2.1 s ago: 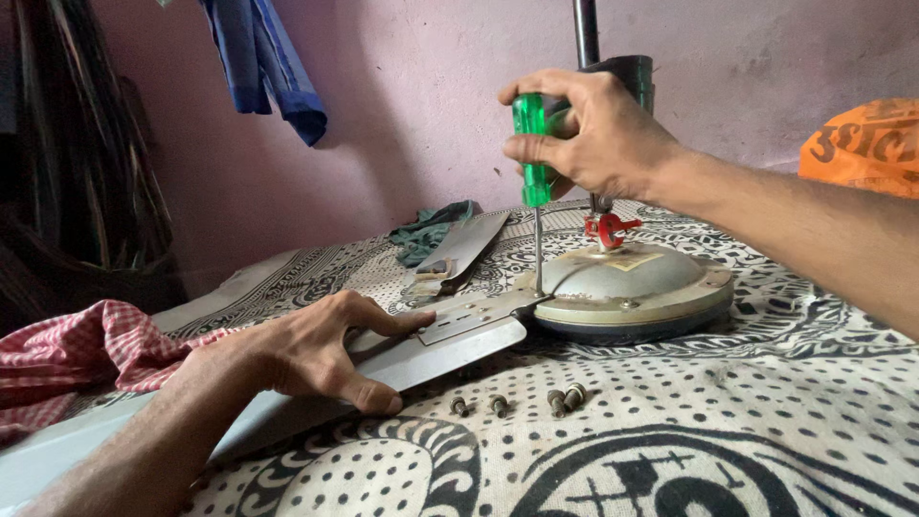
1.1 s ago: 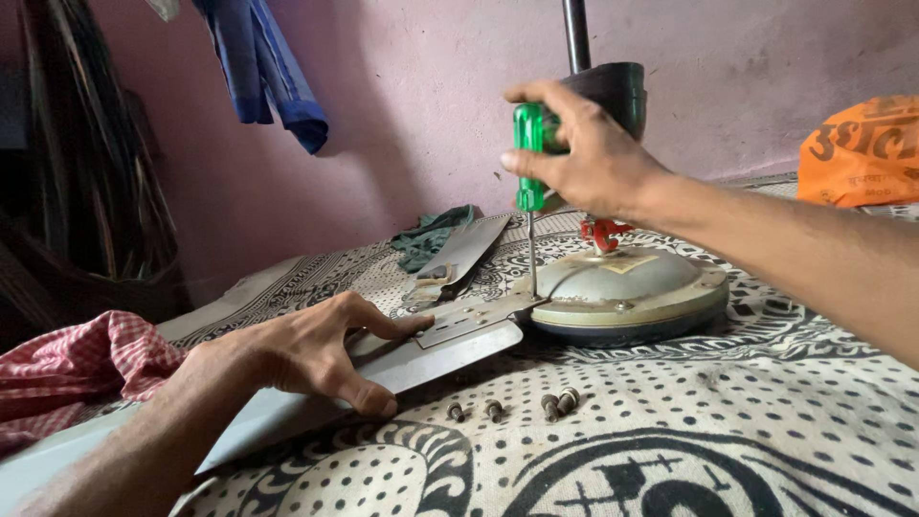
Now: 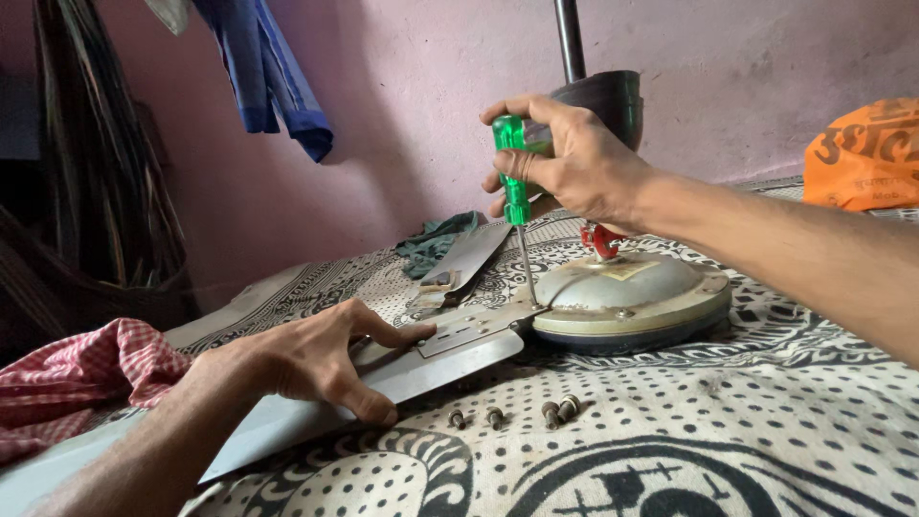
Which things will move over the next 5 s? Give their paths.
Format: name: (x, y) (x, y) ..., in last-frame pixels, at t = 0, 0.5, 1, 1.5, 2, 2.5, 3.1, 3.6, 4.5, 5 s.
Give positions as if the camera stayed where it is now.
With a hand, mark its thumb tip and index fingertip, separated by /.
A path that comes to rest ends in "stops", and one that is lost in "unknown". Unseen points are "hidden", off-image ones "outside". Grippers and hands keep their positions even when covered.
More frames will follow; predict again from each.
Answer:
right hand: (499, 161)/(481, 122) (494, 151)/(484, 139) (509, 165)/(485, 116) (495, 154)/(517, 125) (520, 156)/(495, 120) (515, 161)/(504, 122) (546, 178)/(488, 120) (494, 171)/(515, 132) (494, 174)/(493, 126) (501, 165)/(489, 119)

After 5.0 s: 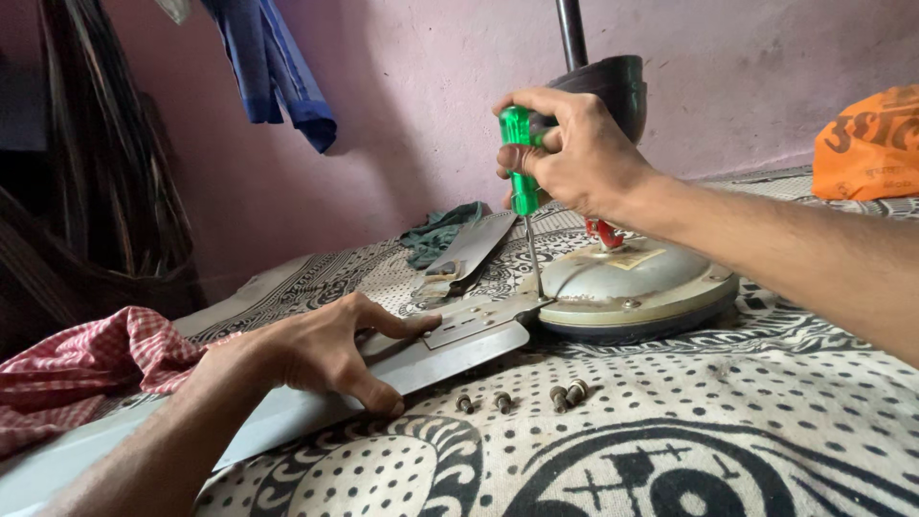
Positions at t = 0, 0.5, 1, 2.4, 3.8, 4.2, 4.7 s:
right hand: (503, 154)/(492, 108) (510, 149)/(547, 111) (508, 152)/(494, 95) (520, 145)/(506, 118) (507, 157)/(481, 109) (507, 152)/(487, 111) (510, 152)/(491, 126)

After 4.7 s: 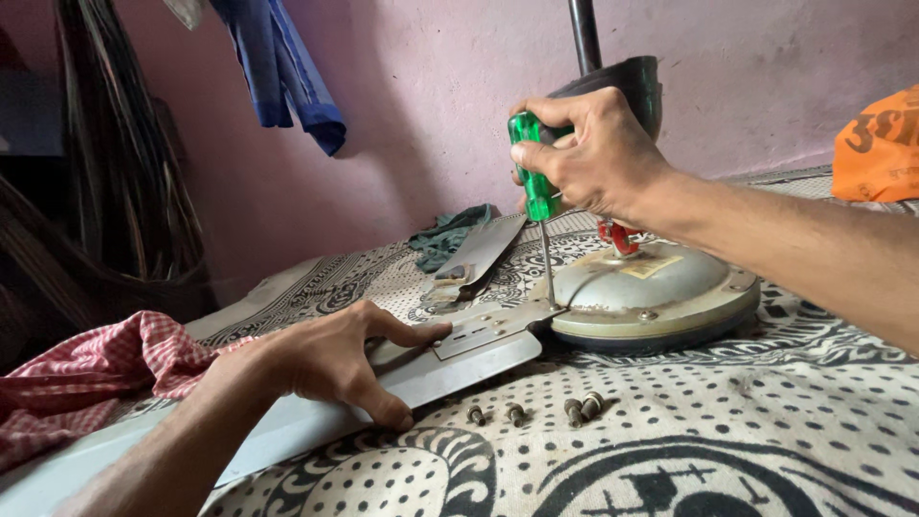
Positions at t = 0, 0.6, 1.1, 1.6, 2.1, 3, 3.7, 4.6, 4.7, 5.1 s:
green-handled screwdriver: (538, 200) (548, 202) (540, 199) (535, 200) (535, 201) (548, 193) (498, 208) (434, 300) (435, 305) (438, 311)
left hand: (392, 420)/(438, 336) (379, 422)/(437, 340) (382, 416)/(436, 335) (384, 419)/(436, 335) (382, 418)/(437, 335) (378, 416)/(435, 336) (441, 300)/(437, 244) (388, 302)/(402, 300) (389, 311)/(400, 310) (399, 315)/(402, 312)
right hand: (519, 154)/(500, 128) (533, 154)/(536, 152) (529, 148)/(516, 117) (516, 155)/(501, 119) (513, 152)/(497, 120) (532, 129)/(519, 109) (503, 173)/(529, 137) (489, 309)/(501, 302) (487, 340)/(485, 336) (524, 408)/(494, 400)

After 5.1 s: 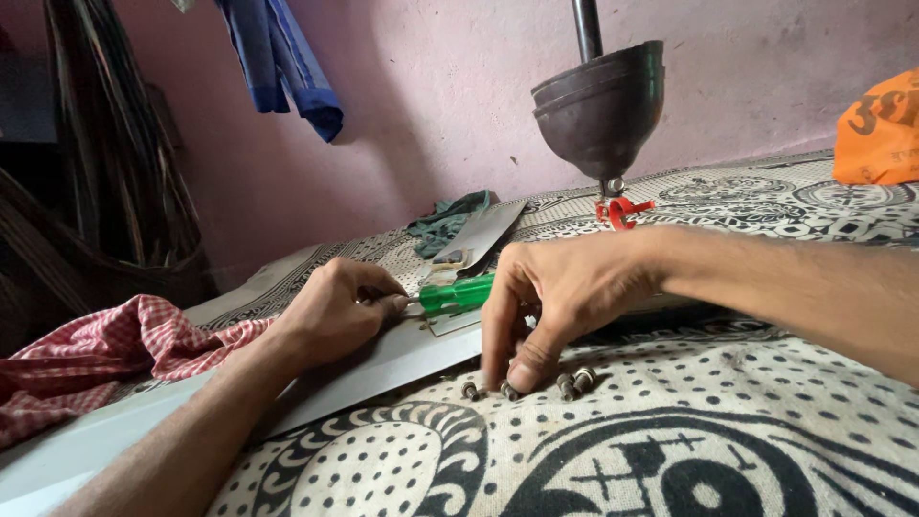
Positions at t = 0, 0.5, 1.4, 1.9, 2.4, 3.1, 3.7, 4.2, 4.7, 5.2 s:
long gray fan blade: (302, 391) (306, 388) (314, 388) (317, 387) (315, 387) (316, 386) (315, 387) (321, 381) stops
small metal screw with washer: (510, 389) (501, 294) (530, 274) stops
left hand: (399, 303)/(403, 300) (414, 311)/(415, 300) (468, 355)/(469, 292) (445, 367)/(472, 284) (449, 367)/(473, 270) (450, 368)/(463, 275) (451, 370)/(468, 272) stops
right hand: (523, 392)/(493, 385) (517, 296)/(507, 284) (544, 269)/(524, 259) (544, 275)/(523, 263) (544, 271)/(534, 268) (536, 273)/(522, 268) (533, 265)/(521, 261) (553, 266)/(553, 268) (532, 270)/(564, 270) (530, 275)/(524, 264)

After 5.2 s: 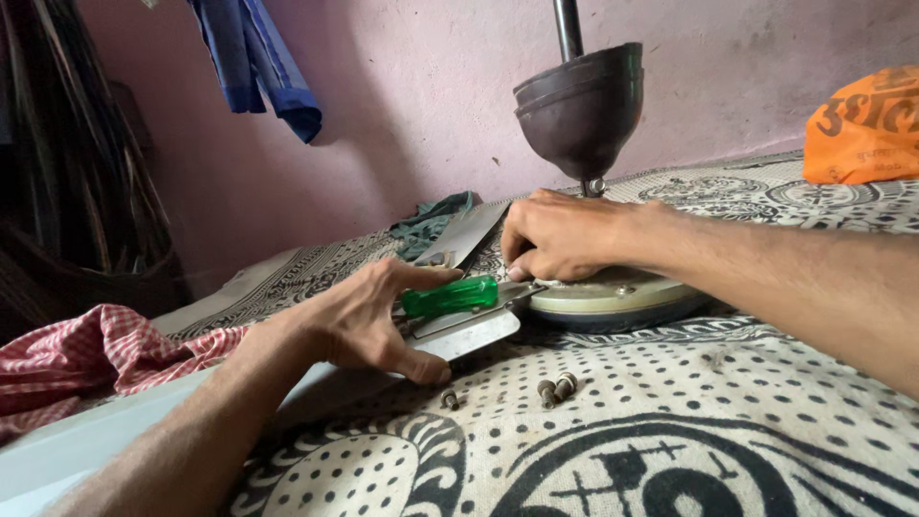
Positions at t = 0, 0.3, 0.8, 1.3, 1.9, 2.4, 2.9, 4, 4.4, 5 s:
right hand: (510, 277)/(505, 266) (513, 281)/(496, 270) (509, 277)/(513, 258) (527, 268)/(521, 269) (505, 271)/(538, 278) (502, 278)/(521, 270) (519, 277)/(510, 274) (513, 271)/(501, 261) (516, 278)/(495, 271) (515, 277)/(493, 272)

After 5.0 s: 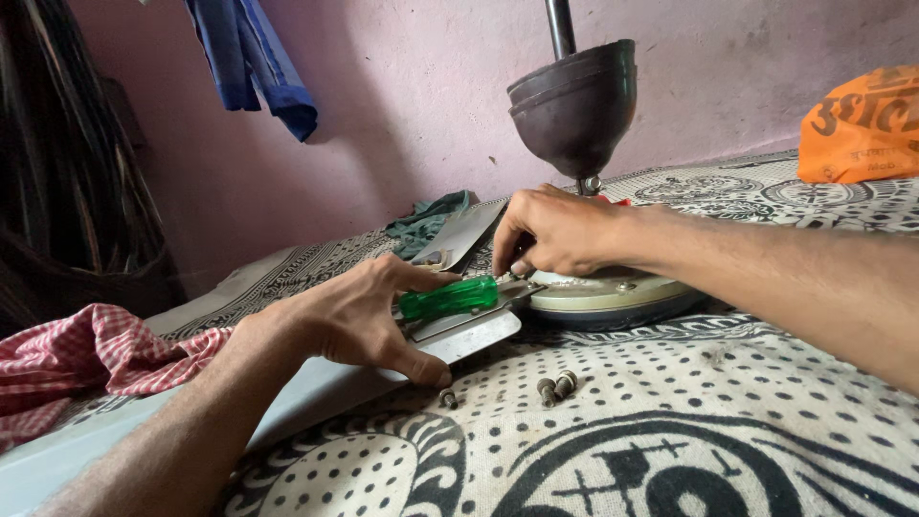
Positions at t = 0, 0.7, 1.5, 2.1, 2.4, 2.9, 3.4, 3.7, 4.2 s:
right hand: (514, 275)/(491, 271) (518, 276)/(501, 270) (492, 255)/(526, 266) (498, 275)/(520, 270) (501, 273)/(507, 266) (516, 278)/(532, 275) (501, 282)/(541, 272) (498, 277)/(534, 270) (517, 273)/(513, 262)

